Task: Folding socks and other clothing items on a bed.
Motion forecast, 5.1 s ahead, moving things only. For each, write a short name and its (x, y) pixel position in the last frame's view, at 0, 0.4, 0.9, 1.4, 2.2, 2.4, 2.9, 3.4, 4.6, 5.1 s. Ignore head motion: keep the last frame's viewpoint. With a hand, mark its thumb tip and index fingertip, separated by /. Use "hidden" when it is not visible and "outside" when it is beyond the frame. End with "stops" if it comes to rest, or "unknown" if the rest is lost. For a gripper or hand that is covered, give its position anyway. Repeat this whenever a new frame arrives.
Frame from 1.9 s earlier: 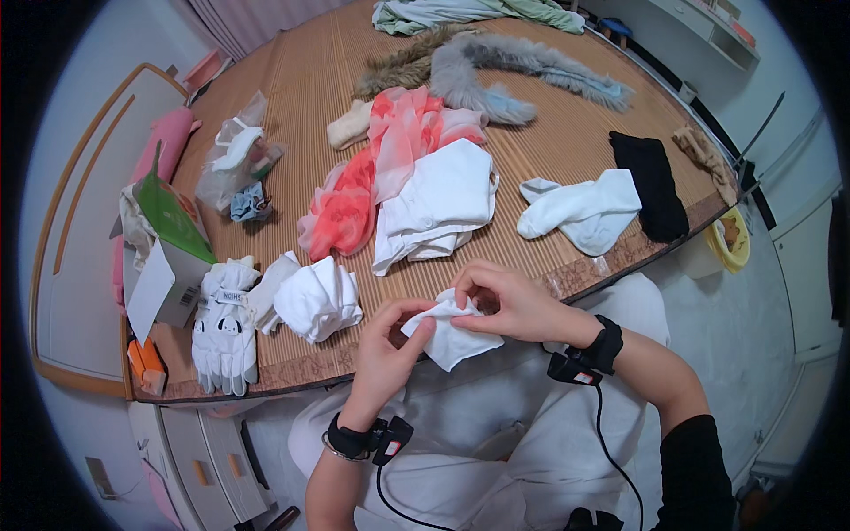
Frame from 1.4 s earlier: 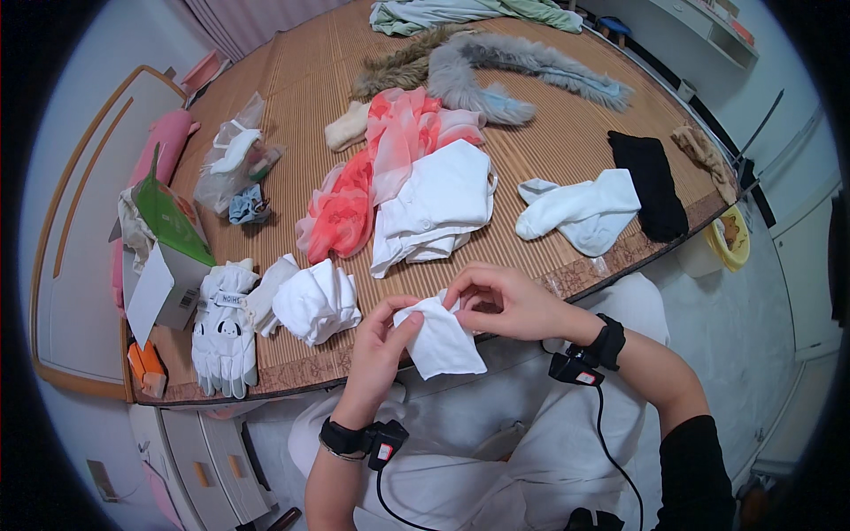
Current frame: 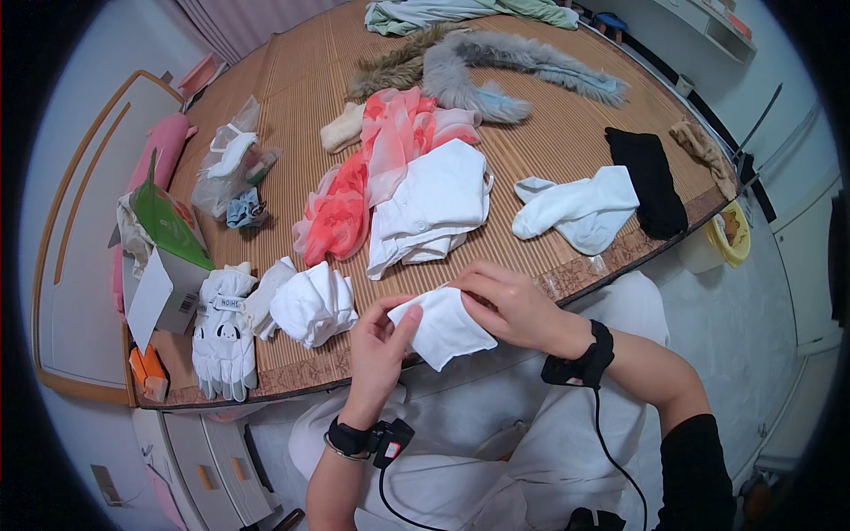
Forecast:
small folded white sock: (445, 328) (449, 314) (449, 311) (443, 317) (454, 320) (455, 317) (438, 316) (462, 312) (295, 307) (295, 307)
left hand: (416, 311)/(413, 300) (432, 320)/(405, 287) (433, 328)/(415, 318) (418, 327)/(408, 309) (441, 314)/(432, 288) (440, 317)/(430, 289) (439, 331)/(404, 294) (333, 371)/(327, 352) (287, 392)/(267, 376) (321, 341)/(291, 312)
right hand: (466, 302)/(458, 289) (464, 281)/(458, 270) (470, 297)/(474, 267) (465, 325)/(450, 300) (461, 309)/(453, 288) (462, 310)/(454, 280) (457, 328)/(442, 278) (462, 313)/(445, 273) (354, 296)/(342, 257) (613, 281)/(607, 240)

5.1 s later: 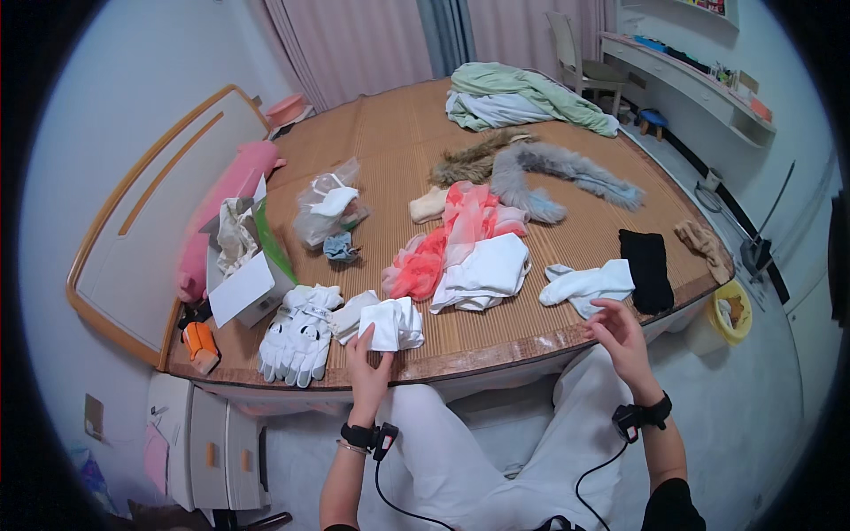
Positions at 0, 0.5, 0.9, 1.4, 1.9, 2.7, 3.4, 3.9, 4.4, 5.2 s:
left hand: (390, 354)/(374, 328) (382, 350)/(356, 325) (236, 385)/(219, 389) (220, 379)/(207, 380) (214, 380)/(201, 379) (214, 371)/(202, 370) (207, 360)/(192, 353) (209, 361)/(194, 355) (280, 332)/(271, 318) (476, 310)/(466, 292)
right hand: (595, 329)/(594, 304) (575, 339)/(574, 317) (601, 349)/(606, 328) (604, 374)/(610, 354) (581, 375)/(592, 352) (576, 380)/(588, 357) (578, 381)/(588, 359) (584, 385)/(595, 361) (572, 320)/(581, 290) (524, 299)/(522, 269)

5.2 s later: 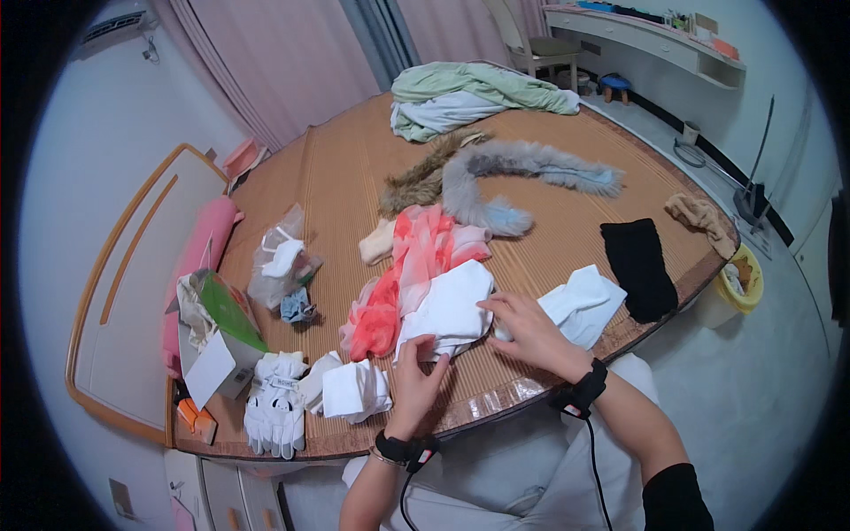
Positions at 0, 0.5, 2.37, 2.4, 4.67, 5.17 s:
long white sock: (571, 297) (571, 297) (453, 376) (452, 374) (442, 383) (442, 383)
left hand: (445, 358)/(430, 341) (436, 379)/(416, 354) (443, 409)/(438, 385) (440, 410)/(438, 392) (396, 440)/(387, 422) (383, 486)/(376, 462)
right hand: (497, 339)/(488, 306) (478, 344)/(462, 333) (453, 366)/(441, 355) (446, 377)/(439, 361) unknown

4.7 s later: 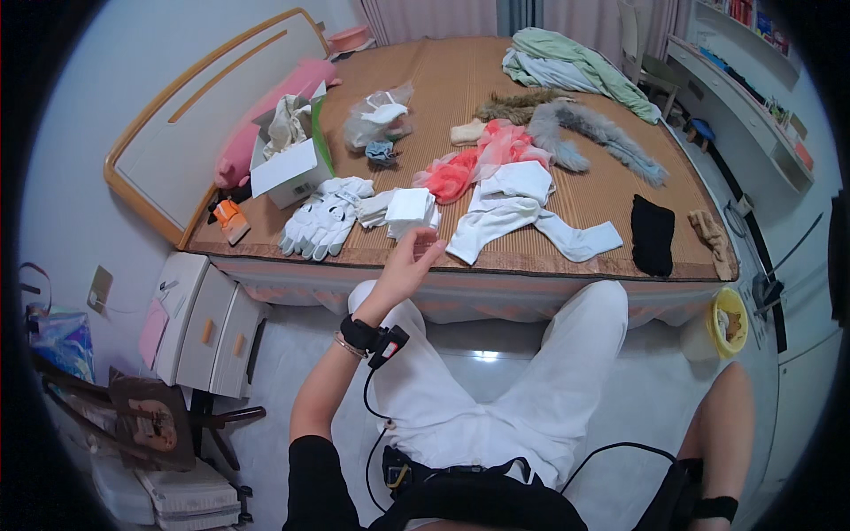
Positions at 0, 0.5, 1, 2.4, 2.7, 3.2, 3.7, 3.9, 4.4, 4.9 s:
left hand: (441, 245)/(435, 236) (424, 263)/(423, 248) (422, 251)/(425, 242) (541, 198)/(535, 201) (644, 124)/(639, 128) unknown

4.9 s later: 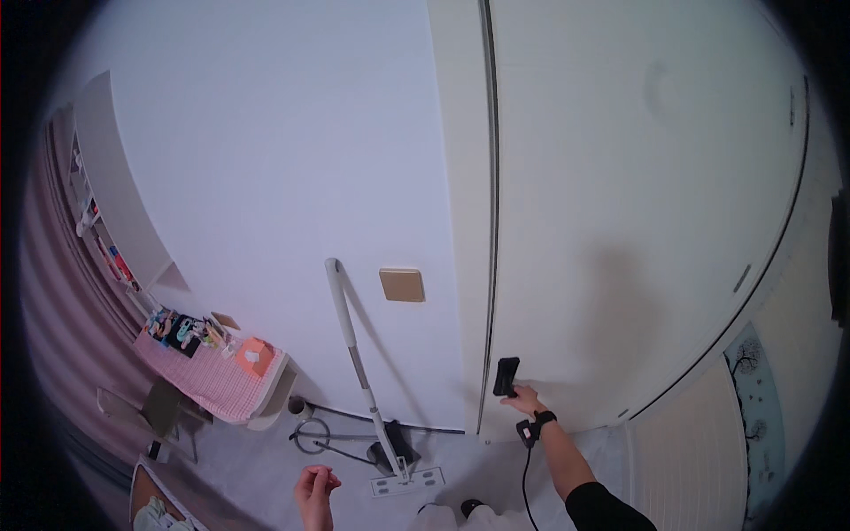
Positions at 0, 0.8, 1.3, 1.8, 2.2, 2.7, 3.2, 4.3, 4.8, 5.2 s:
white door with black handle: (631, 226) (733, 366) (795, 390) hidden (809, 386) (794, 405) (797, 414) (797, 414) hidden hidden
left hand: (318, 472)/(328, 476) (388, 442)/(399, 438) (514, 406)/(519, 409) (612, 336)/(616, 340) (632, 271)/(635, 279) (637, 235)/(635, 240) (661, 230)/(662, 233) (694, 198)/(694, 200) (686, 185)/(687, 188) (698, 181)/(698, 185)
right hand: (499, 403)/(508, 398) (566, 525)/(584, 517) outside outside (584, 530)/outside outside (603, 519)/outside (691, 395)/(682, 400) (673, 372)/(667, 373) (669, 342)/(666, 344)

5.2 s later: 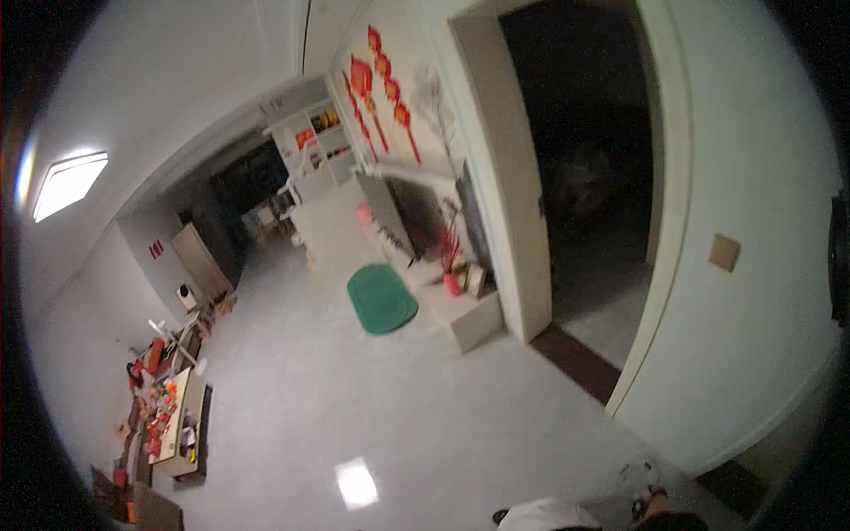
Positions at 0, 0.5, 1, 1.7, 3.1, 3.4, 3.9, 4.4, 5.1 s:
left hand: outside/(355, 529) (274, 463)/(280, 463) (274, 363)/(276, 364) (246, 330)/(249, 332) (242, 268)/(245, 270) (248, 259)/(250, 260) (259, 252)/(262, 253) stops
right hand: (639, 497)/(643, 500) (465, 413)/(469, 410) (518, 461)/(523, 462) (344, 306)/(347, 307) (329, 286)/(332, 288) (334, 353)/(344, 354) (339, 306)/(340, 308) (334, 333)/(332, 337) (337, 320)/(337, 324)

